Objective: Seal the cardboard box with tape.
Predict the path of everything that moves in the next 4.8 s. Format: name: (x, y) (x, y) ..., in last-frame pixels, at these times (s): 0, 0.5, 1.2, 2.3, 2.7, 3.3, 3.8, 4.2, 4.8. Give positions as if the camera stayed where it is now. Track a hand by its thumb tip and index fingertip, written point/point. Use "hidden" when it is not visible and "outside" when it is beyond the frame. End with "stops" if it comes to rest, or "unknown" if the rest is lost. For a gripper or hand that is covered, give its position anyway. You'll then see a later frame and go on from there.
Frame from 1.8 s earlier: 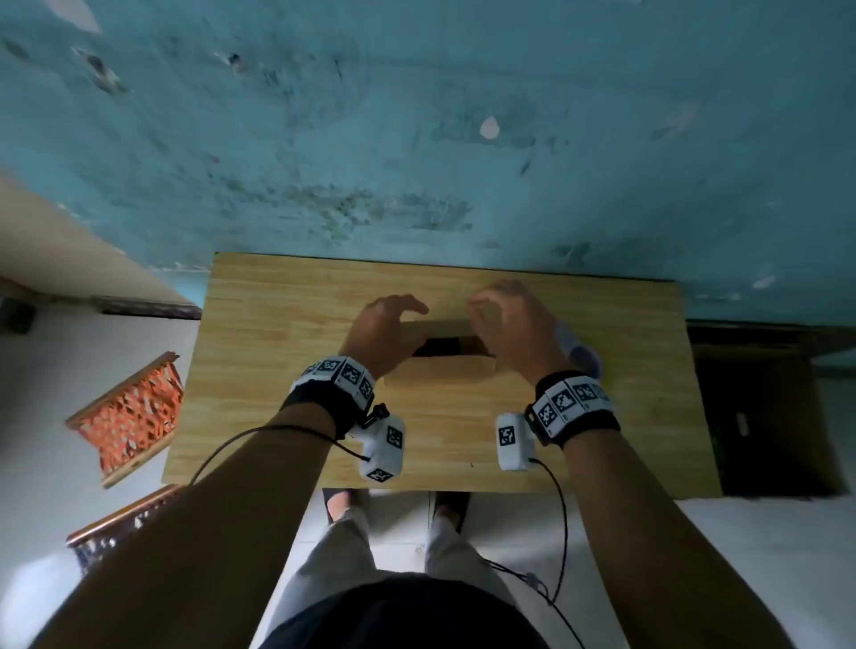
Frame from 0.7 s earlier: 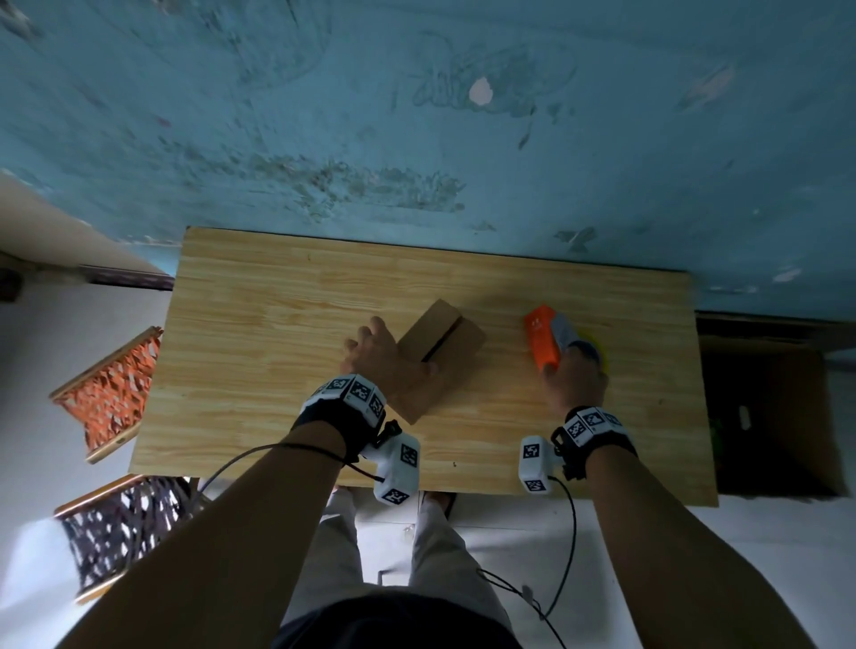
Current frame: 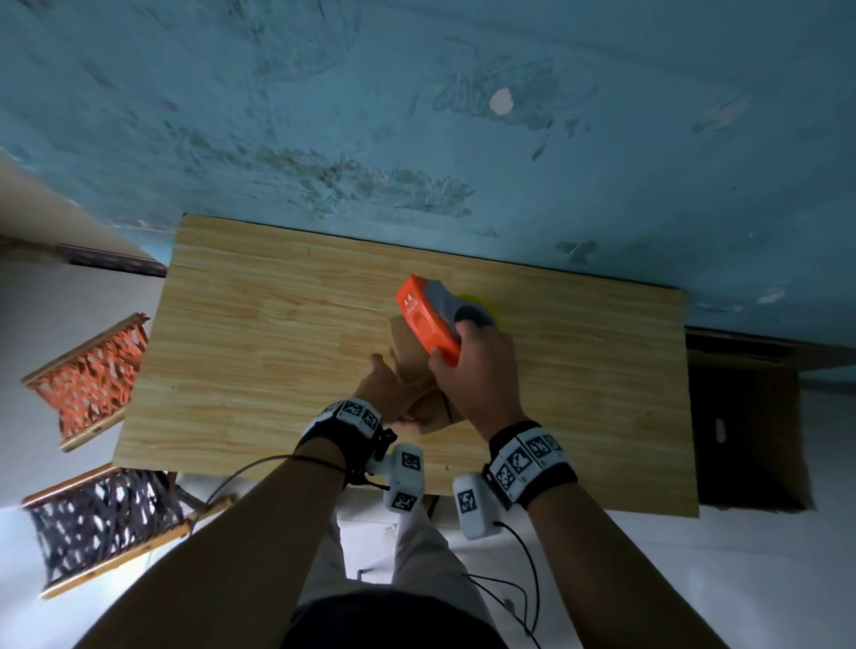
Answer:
small brown cardboard box: (421, 375) (420, 387) (392, 384) (384, 368) (384, 368) (384, 368) (384, 368) (403, 368) (419, 364)
orange tape dispenser with tape roll: (441, 318) (426, 324) (374, 351) (333, 342) (302, 324) (317, 328) (325, 333) (351, 331) (374, 331)
left hand: (431, 380)/(386, 355) (425, 359)/(397, 325) (398, 363)/(365, 358) (347, 348)/(349, 344) (344, 340)/(342, 336) (377, 361)/(375, 361) (393, 374)/(391, 354) (441, 394)/(408, 315) (457, 367)/(431, 324)
right hand: (437, 346)/(453, 350) (429, 352)/(442, 349) (407, 378)/(419, 364) (391, 348)/(403, 338) (356, 305)/(364, 284) (338, 318)/(369, 304) (347, 323)/(379, 312) (369, 311)/(398, 309) (400, 301)/(415, 289)

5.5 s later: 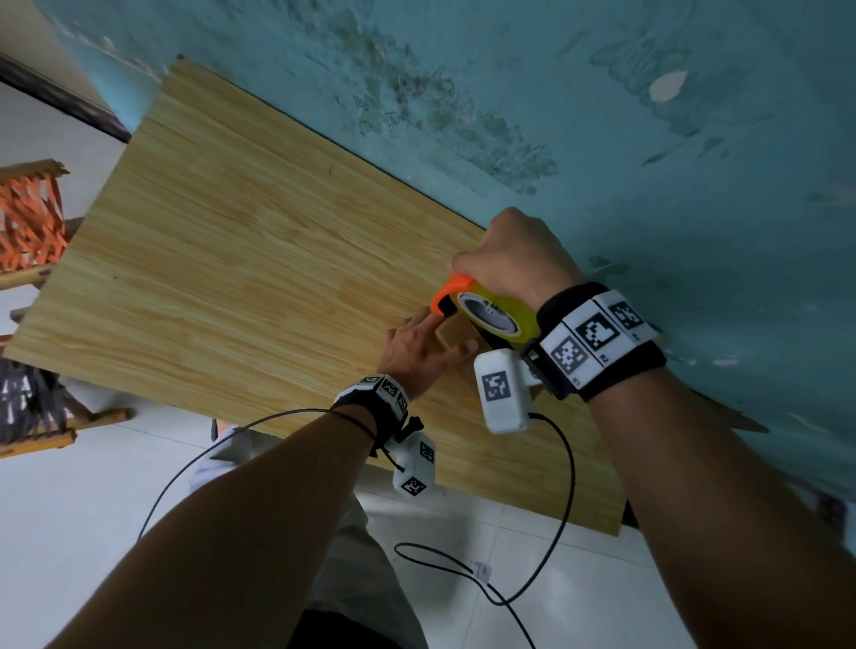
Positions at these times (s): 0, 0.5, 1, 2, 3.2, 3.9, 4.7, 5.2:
small brown cardboard box: (471, 348) (490, 353) (508, 351) (516, 354) (508, 353) (507, 354) (506, 362) (514, 365)
orange tape dispenser with tape roll: (483, 306) (512, 286) (615, 271) (582, 265) (630, 277) (631, 277) (635, 307) (652, 329)
left hand: (474, 338)/(461, 305) (474, 338)/(463, 298) (483, 335)/(463, 291) (486, 350)/(488, 295) (475, 345)/(469, 302) (479, 344)/(468, 296) (490, 354)/(480, 300) (480, 357)/(473, 300)
right hand: (462, 264)/(490, 258) (498, 232)/(524, 235) (583, 204)/(655, 208) (539, 208)/(552, 217) (599, 205)/(598, 209) (602, 203)/(604, 211) (606, 248)/(606, 244) (628, 276)/(634, 278)

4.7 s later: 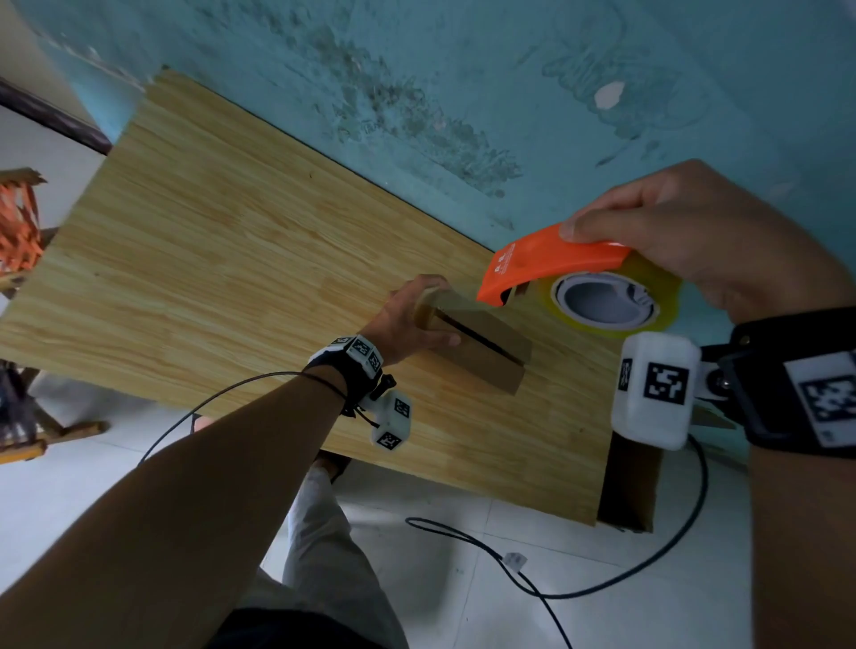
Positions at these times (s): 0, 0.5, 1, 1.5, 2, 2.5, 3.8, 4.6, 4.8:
small brown cardboard box: (475, 340) (476, 342) (478, 348) (479, 347) (484, 348) (482, 348) (477, 351) (478, 359) (478, 359)
orange tape dispenser with tape roll: (583, 278) (602, 303) (601, 315) (607, 334) (611, 349) (610, 366) (557, 397) (568, 420) (569, 423)
left hand: (464, 342)/(454, 293) (455, 346)/(448, 293) (451, 344)/(447, 296) (459, 343)/(449, 290) (460, 309)/(447, 295) (455, 300)/(447, 298) stops
right hand: (554, 225)/(557, 226) (579, 255)/(585, 259) (578, 272)/(584, 275) (590, 288)/(593, 291) (599, 302)/(601, 306) (602, 317)/(601, 321) (561, 382)/(564, 377) (574, 411)/(576, 403) (575, 420)/(578, 411)

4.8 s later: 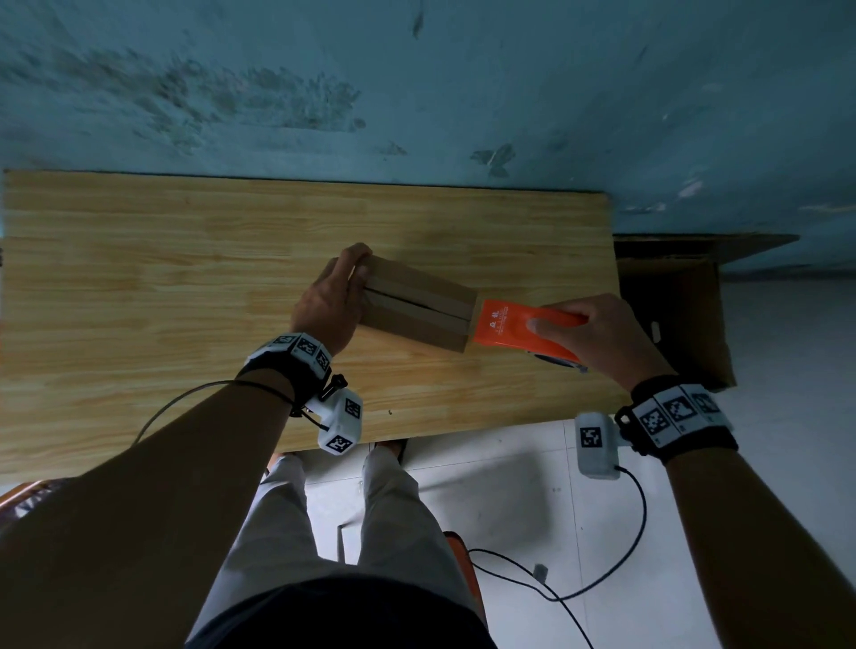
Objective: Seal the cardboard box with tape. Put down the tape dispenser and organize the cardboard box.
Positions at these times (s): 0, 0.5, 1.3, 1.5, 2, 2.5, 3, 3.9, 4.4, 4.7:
small brown cardboard box: (417, 305) (415, 303) (408, 306) (408, 303) (409, 304) (409, 304) (411, 303) (375, 301) (357, 292) (356, 290)
orange tape dispenser with tape roll: (532, 329) (527, 327) (526, 328) (525, 327) (543, 335) (523, 334) (504, 352) (486, 281) (489, 295) (489, 295)
left hand: (360, 265)/(364, 252) (357, 262)/(368, 257) (435, 327)/(442, 275) (476, 316)/(456, 273) (471, 318)/(442, 291) (488, 323)/(440, 294) (490, 325)/(441, 291) (333, 276)/(301, 251) (288, 278)/(292, 275) (279, 281)/(272, 269)
right hand: (533, 324)/(542, 311) (516, 316)/(528, 306) (513, 312)/(527, 306) (514, 311)/(527, 305) (537, 323)/(546, 313) (509, 321)/(522, 322) (478, 330)/(495, 350) (472, 282)/(490, 284) (411, 294)/(420, 278) (414, 288)/(424, 266)

